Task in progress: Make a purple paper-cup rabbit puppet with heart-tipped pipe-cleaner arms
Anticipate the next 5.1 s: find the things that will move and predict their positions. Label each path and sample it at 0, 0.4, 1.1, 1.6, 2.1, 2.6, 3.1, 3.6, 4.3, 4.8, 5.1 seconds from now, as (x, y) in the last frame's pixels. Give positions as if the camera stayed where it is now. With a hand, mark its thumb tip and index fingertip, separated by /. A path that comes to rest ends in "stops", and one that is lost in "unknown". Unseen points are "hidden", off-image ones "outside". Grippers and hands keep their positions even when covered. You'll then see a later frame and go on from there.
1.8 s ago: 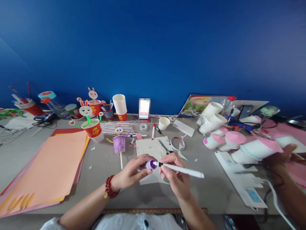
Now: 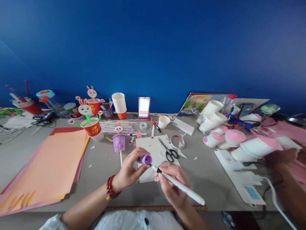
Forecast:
purple glue stick: (146, 160) (147, 163) (146, 161) (146, 162) (146, 164) (146, 164) (145, 164) (145, 165) (146, 167) (146, 167) (145, 162)
white marker with black tip: (178, 185) (181, 177) (180, 184) (181, 182) (183, 176) (183, 175) (185, 175) (181, 172) (179, 168) (181, 171) (185, 171)
left hand: (149, 166)/(149, 158) (149, 169)/(152, 158) (147, 164)/(149, 156) (148, 166)/(151, 157) (147, 171)/(149, 155) (146, 170)/(147, 161) (143, 170)/(147, 162) (143, 169)/(148, 164) (143, 169)/(149, 168) (143, 169)/(149, 167) (143, 165)/(147, 160)
right hand: (161, 174)/(161, 171) (164, 169)/(164, 170) (162, 174)/(162, 171) (163, 172)/(164, 170) (164, 169)/(164, 168) (165, 169)/(165, 170) (166, 168)/(166, 168) (165, 167)/(165, 168) (163, 164)/(164, 166) (165, 168)/(165, 170) (172, 165)/(171, 166)

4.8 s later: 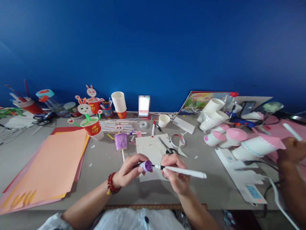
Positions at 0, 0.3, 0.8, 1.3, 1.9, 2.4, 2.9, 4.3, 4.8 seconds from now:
purple glue stick: (145, 166) (145, 161) (145, 161) (143, 156) (147, 157) (167, 151) (181, 153) (175, 155) (179, 154)
white marker with black tip: (181, 171) (185, 170) (210, 171) (203, 170) (159, 165) (175, 158) (191, 162) (182, 163) (185, 161)
pink paper strip: (139, 134) (139, 134) (139, 134) (139, 134) (139, 134) (143, 134) (149, 136) (155, 160) (148, 144)
left hand: (142, 169)/(149, 166) (142, 164)/(147, 159) (143, 166)/(148, 154) (140, 159)/(143, 155) (152, 163)/(149, 157) (139, 131)/(141, 132) (145, 134)/(146, 136) (144, 157)/(147, 157) (140, 142)/(144, 142)
right hand: (164, 167)/(164, 169) (171, 165)/(171, 165) (200, 157)/(195, 151) (193, 157)/(189, 152) (151, 168)/(150, 154) (163, 155)/(167, 150) (175, 153)/(180, 149) (170, 157)/(174, 152) (173, 155)/(178, 150)

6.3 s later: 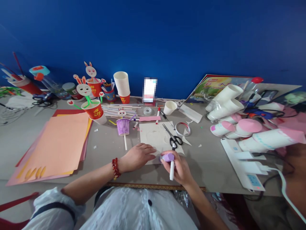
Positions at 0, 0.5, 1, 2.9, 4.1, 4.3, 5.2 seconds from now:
purple glue stick: (168, 157) (167, 158) (184, 158) (197, 154) (161, 147) (155, 143) (146, 129)
white marker with black tip: (172, 165) (170, 165) (191, 167) (205, 163) (171, 155) (182, 151) (193, 138)
left hand: (151, 159)/(155, 159) (150, 159)/(155, 159) (148, 158)/(156, 158) (147, 156)/(156, 157) (156, 154)/(155, 141) (150, 145)/(147, 137) (147, 130)/(149, 127)
right hand: (164, 160)/(163, 155) (163, 160)/(163, 156) (176, 158)/(178, 153) (188, 152)/(192, 150) (160, 149)/(160, 144) (173, 142)/(169, 139) (187, 131)/(183, 125)

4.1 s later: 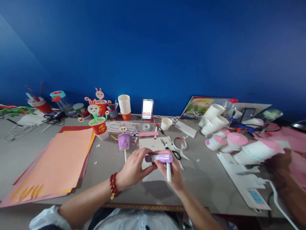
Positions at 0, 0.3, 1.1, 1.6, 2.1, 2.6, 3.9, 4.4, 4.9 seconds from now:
purple glue stick: (159, 158) (154, 154) (145, 142) (149, 134) (152, 127) (154, 122) stops
white marker with black tip: (168, 166) (177, 162) (186, 149) (183, 149) (187, 149) (186, 149) (175, 152) (171, 153) (163, 147)
left hand: (155, 166)/(153, 153) (149, 156)/(146, 149) (146, 144)/(148, 141) (157, 126)/(156, 123) (159, 126)/(159, 123) (156, 110)/(155, 113) (152, 151)/(151, 151) (155, 155)/(155, 155) (150, 144)/(152, 144)
right hand: (158, 161)/(158, 156) (169, 154)/(166, 151) (180, 143)/(177, 138) (180, 146)/(178, 140) (186, 144)/(185, 139) (184, 142)/(183, 143) (170, 149)/(170, 152) (166, 151)/(167, 156) (166, 147)/(164, 148)

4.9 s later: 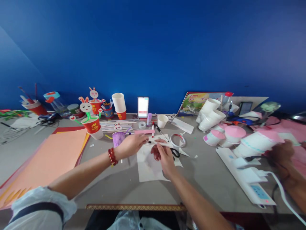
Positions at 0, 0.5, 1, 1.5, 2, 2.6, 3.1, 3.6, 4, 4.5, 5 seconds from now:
white marker with black tip: (159, 143) (147, 135) (137, 127) stops
black-handled scissors: (172, 151) (172, 151) (168, 151) (180, 163) (194, 173) (173, 205) (167, 197) (163, 194) (163, 194) (173, 203) (174, 195)
white paper sheet with round cutouts: (151, 161) (151, 161) (151, 161) (151, 161) (151, 161) (151, 161) (156, 156) (155, 156) (155, 155) (154, 156) (147, 158)
jagged white paper scrap: hidden hidden hidden (165, 154) (172, 147) stops
left hand: (144, 140)/(146, 140) (138, 136)/(139, 136) (141, 184)/(144, 173) (141, 179)/(144, 180) (143, 182)/(147, 182) (142, 172)/(140, 161) (157, 175)/(158, 176) (157, 175)/(157, 176) (157, 175)/(157, 176) (150, 174)/(152, 173) (142, 178)/(144, 177)
right hand: (160, 142)/(158, 144) (172, 143)/(175, 147) (175, 156)/(177, 156) (187, 167)/(187, 166) (197, 177)/(202, 182) (176, 210)/(174, 225) (168, 199)/(166, 213) (163, 198)/(164, 212) (162, 199)/(166, 213) (178, 214)/(181, 222) (173, 202)/(181, 206)

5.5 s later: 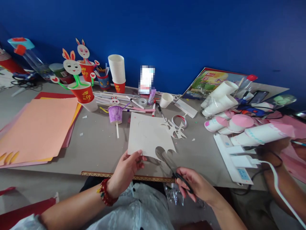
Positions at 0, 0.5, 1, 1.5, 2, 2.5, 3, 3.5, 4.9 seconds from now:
black-handled scissors: (176, 175) (168, 172) (158, 167) (157, 165) (156, 165) (156, 165) (156, 164) (156, 164) hidden
white paper sheet with round cutouts: (149, 136) (148, 139) (152, 144) (150, 142) (150, 142) (149, 141) (149, 140) (152, 141) (160, 133)
left hand: (142, 151)/(141, 153) (145, 155)/(145, 159) (141, 158)/(143, 160) (141, 157)/(143, 162) (140, 157)/(143, 162) (140, 158)/(143, 163) (141, 157)/(143, 164) (141, 160)/(144, 167) (137, 172)/(141, 176)
right hand: (173, 177)/(180, 181) (168, 175)/(169, 182) (160, 168)/(159, 180) (158, 165)/(157, 178) (158, 165)/(158, 178) (158, 166)/(159, 176) (159, 164)/(164, 173) (158, 165)/(161, 174) unknown

